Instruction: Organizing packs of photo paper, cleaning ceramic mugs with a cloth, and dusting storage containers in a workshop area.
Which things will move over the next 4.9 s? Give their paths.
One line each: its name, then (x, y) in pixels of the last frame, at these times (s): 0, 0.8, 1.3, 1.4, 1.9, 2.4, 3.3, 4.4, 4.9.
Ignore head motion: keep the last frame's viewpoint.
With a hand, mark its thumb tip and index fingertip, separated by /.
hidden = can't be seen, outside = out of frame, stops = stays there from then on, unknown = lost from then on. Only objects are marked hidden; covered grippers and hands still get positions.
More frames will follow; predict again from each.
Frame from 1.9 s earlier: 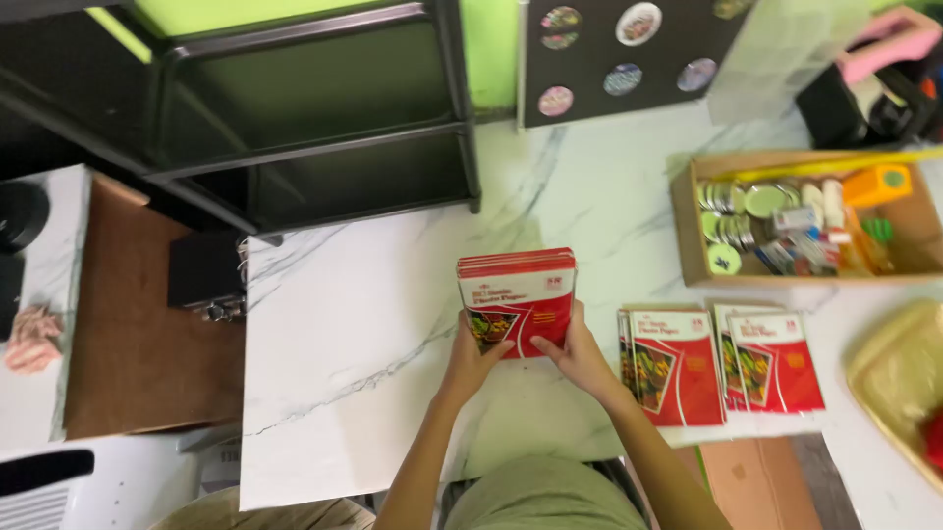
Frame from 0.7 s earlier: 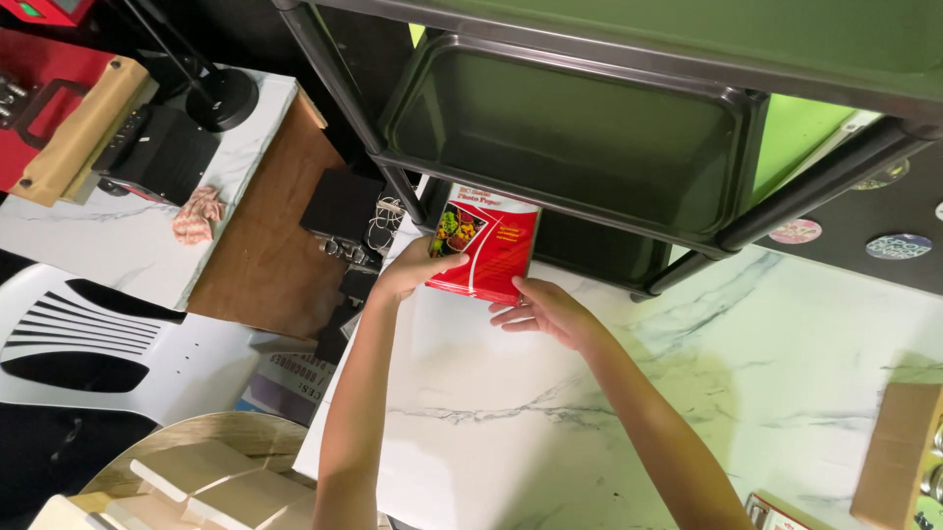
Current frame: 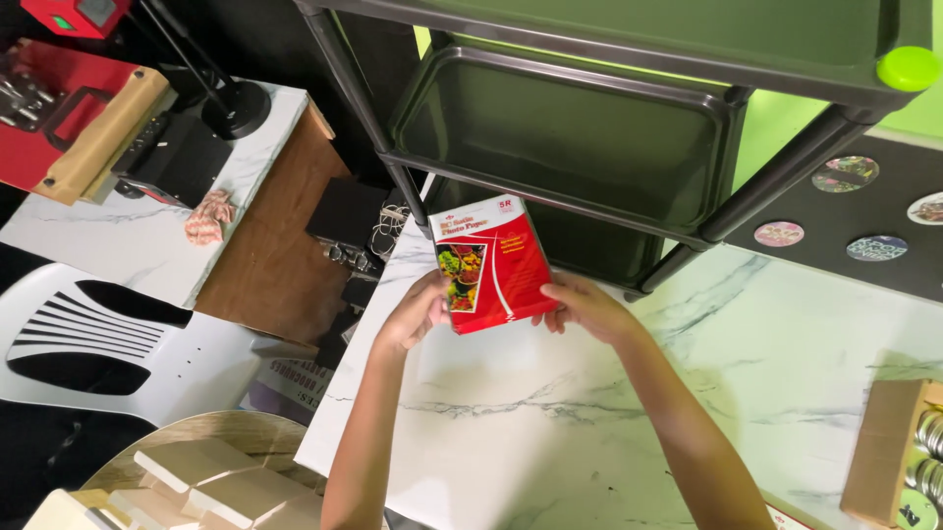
stack of large red photo paper packs: (491, 265) (497, 216) (488, 210) stops
stack of medium red photo paper packs: outside outside outside outside outside outside outside (738, 500) (719, 445)
left hand: (447, 278)/(463, 270) (496, 242)/(497, 241) (477, 235)/(456, 208) (478, 235)/(457, 209) (485, 235)/(464, 214) (537, 310)/(534, 288) outside/(732, 500) (758, 525)/(754, 478) (741, 485)/(748, 429)
right hand: (545, 286)/(530, 288) (546, 217)/(547, 198) (537, 204)/(547, 193) (534, 204)/(544, 197) (536, 211)/(532, 211) (558, 329)/(573, 282) outside outside (742, 485)/(821, 477)

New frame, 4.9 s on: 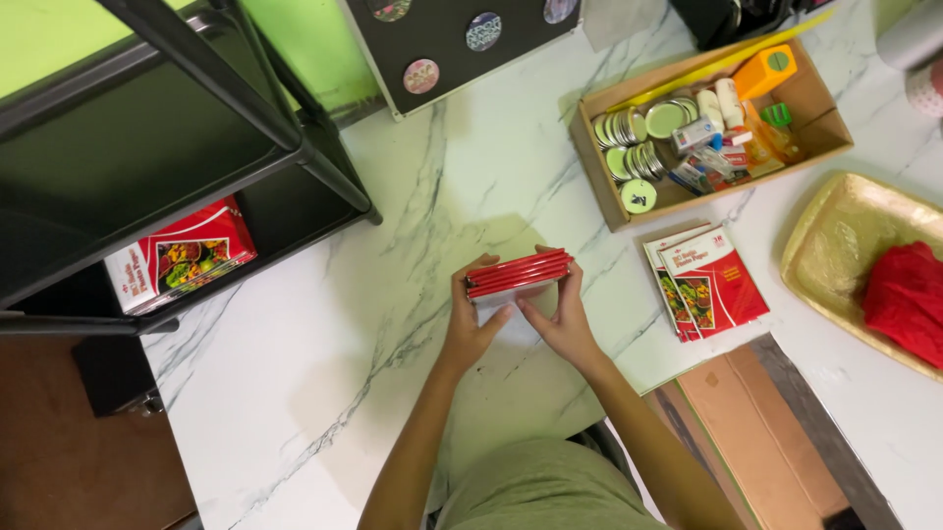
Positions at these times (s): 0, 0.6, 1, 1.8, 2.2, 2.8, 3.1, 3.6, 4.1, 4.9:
stack of medium red photo paper packs: (519, 275) (508, 274) (514, 283) (379, 305) (384, 348) (267, 277) (256, 248) (261, 228) (271, 224) (275, 214)
left hand: (511, 307)/(485, 263) (476, 279)/(477, 260) (479, 286)/(481, 275) (377, 333)/(361, 319) (383, 366)/(358, 346) (279, 312)/(256, 292) (251, 279)/(218, 263) (255, 266)/(236, 250) (259, 258)/(242, 239) (374, 293)/(373, 282)
right hand: (517, 303)/(551, 252) (521, 296)/(556, 240) (546, 293)/(540, 261) (411, 291)/(409, 281) (408, 339)/(389, 321) (313, 278)/(310, 272) (299, 229)/(299, 237) (290, 200)/(298, 204) (308, 208)/(319, 201) (389, 317)/(367, 269)

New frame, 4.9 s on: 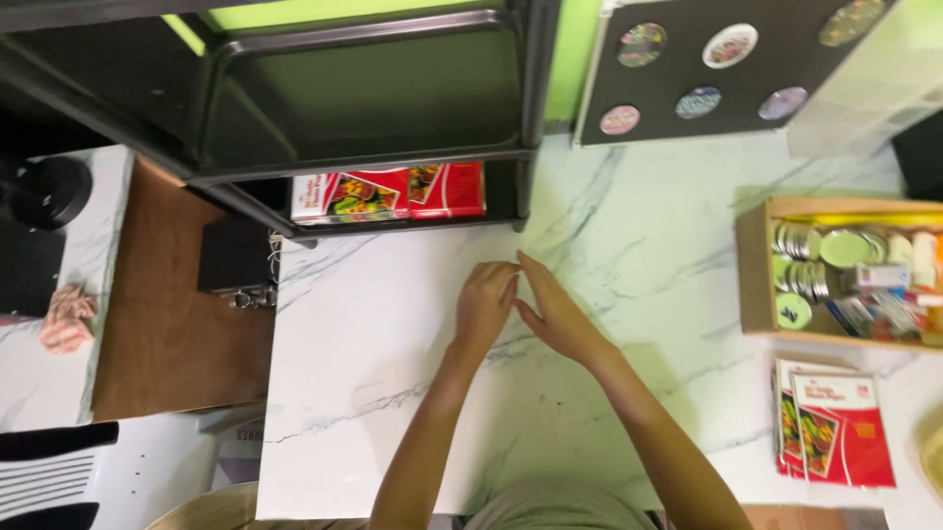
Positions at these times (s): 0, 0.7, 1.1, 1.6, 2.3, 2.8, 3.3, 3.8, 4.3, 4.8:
stack of small red photo paper packs: (832, 424) (840, 409) (796, 393) (713, 370) (650, 317) (654, 315) (642, 313) (489, 268) (429, 197) (430, 184)
left hand: (514, 279)/(517, 268) (763, 403)/(770, 384) (774, 397)/(779, 403) (718, 384)/(708, 376) (660, 342)/(632, 279) (638, 317)/(639, 290) (623, 335)/(610, 292) (479, 313)/(451, 270) (411, 198)/(395, 185) (412, 176)/(399, 165)
right hand: (519, 306)/(522, 255) (873, 423)/(915, 404) (855, 405)/(897, 410) (756, 390)/(774, 386) (649, 349)/(722, 302) (662, 341)/(712, 305) (651, 344)/(666, 321) (519, 307)/(528, 257) (448, 190)/(452, 165) (444, 171)/(445, 152)

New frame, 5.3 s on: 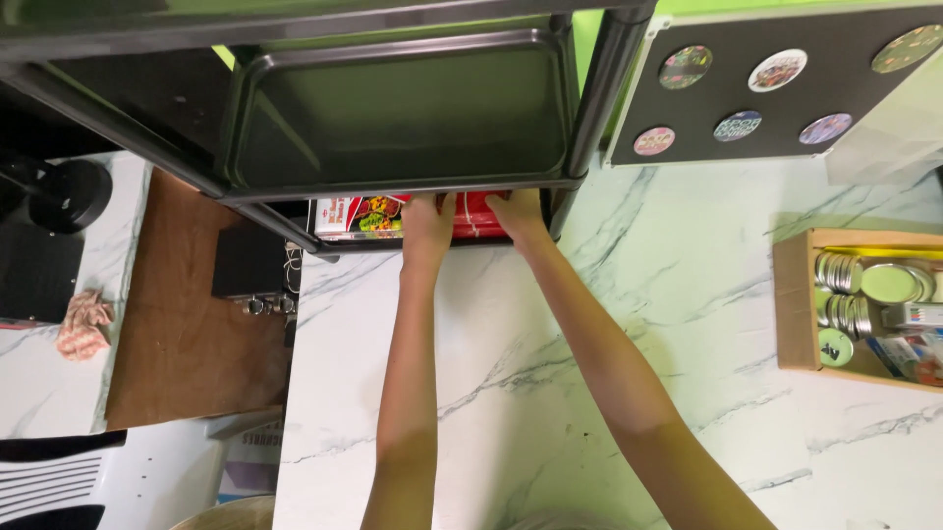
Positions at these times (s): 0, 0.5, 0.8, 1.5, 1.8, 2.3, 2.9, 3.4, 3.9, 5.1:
stack of small red photo paper packs: (471, 206) (488, 192) (488, 192) (488, 192) (488, 192) (488, 192) (488, 192) (488, 192) (488, 192) hidden
left hand: (452, 193)/(444, 186) (477, 245)/(462, 221) (594, 352)/(583, 317) outside outside outside outside outside (903, 512)/(891, 493) outside
right hand: (490, 198)/(504, 167) (500, 238)/(513, 203) (591, 380)/(601, 324) outside outside outside outside outside outside outside

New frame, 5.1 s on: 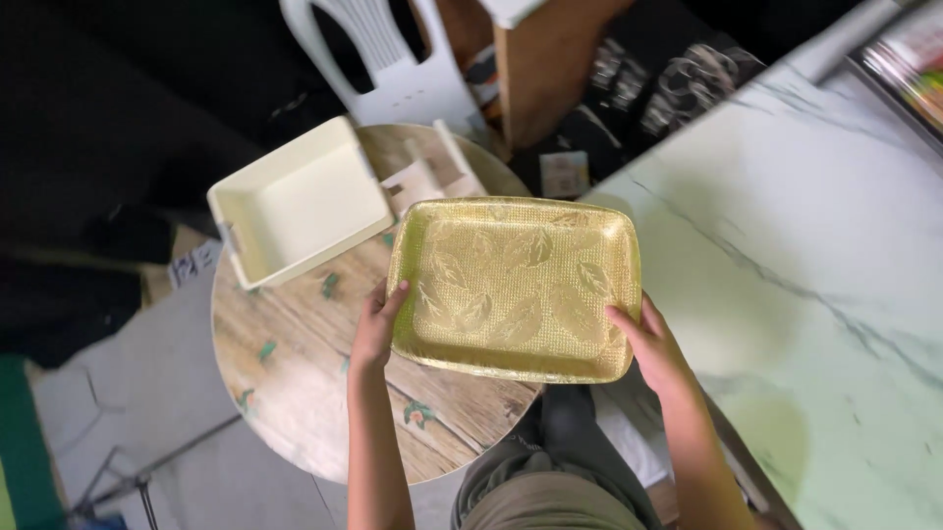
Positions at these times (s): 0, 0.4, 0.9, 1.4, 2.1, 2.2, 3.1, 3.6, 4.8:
gold rectangular tray: (514, 290) (434, 288) (427, 233) (417, 196) (418, 204) (418, 204) (418, 204) (418, 204) hidden
cream plastic bin: (301, 203) (301, 203) (301, 203) (301, 203) (374, 162) (373, 162) (384, 245) (387, 240) hidden
left hand: (404, 285)/(410, 274) (342, 328)/(345, 318) (366, 267)/(366, 266) (400, 239)/(381, 213) (390, 263)/(402, 251) (389, 262)/(401, 250) (395, 326)/(400, 313) (422, 308)/(423, 294) (833, 418)/(854, 417)
right hand: (611, 311)/(612, 285) (508, 294)/(508, 269) (474, 220)/(476, 215) (475, 187)/(481, 188) (473, 228)/(491, 214) (470, 228)/(482, 220) (458, 294)/(451, 292) (447, 302)/(437, 278) (835, 455)/(899, 438)

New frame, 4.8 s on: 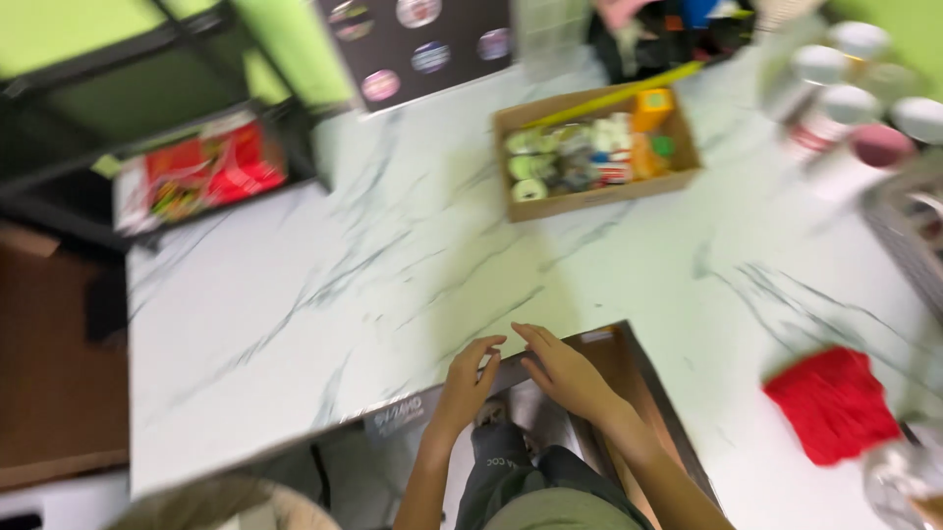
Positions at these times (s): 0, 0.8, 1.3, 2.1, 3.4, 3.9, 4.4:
red cloth: (832, 405) (832, 405) (858, 445) (852, 423) (821, 374) (828, 358) (833, 377)
white mug with pink interior: (862, 159) (862, 159) (862, 159) (862, 159) (894, 181) (830, 244) (825, 335)
left hand: (499, 354)/(503, 337) (695, 390)/(713, 387) (742, 442)/(805, 416) (837, 372)/(849, 384) (843, 226)/(876, 198) (791, 267)/(796, 256) (758, 346)/(768, 338)
right hand: (526, 364)/(515, 323) (746, 438)/(788, 431) (809, 479)/(826, 486) (845, 446)/(863, 441) (837, 409)/(837, 392) (840, 388)/(841, 377) (818, 363)/(809, 350)

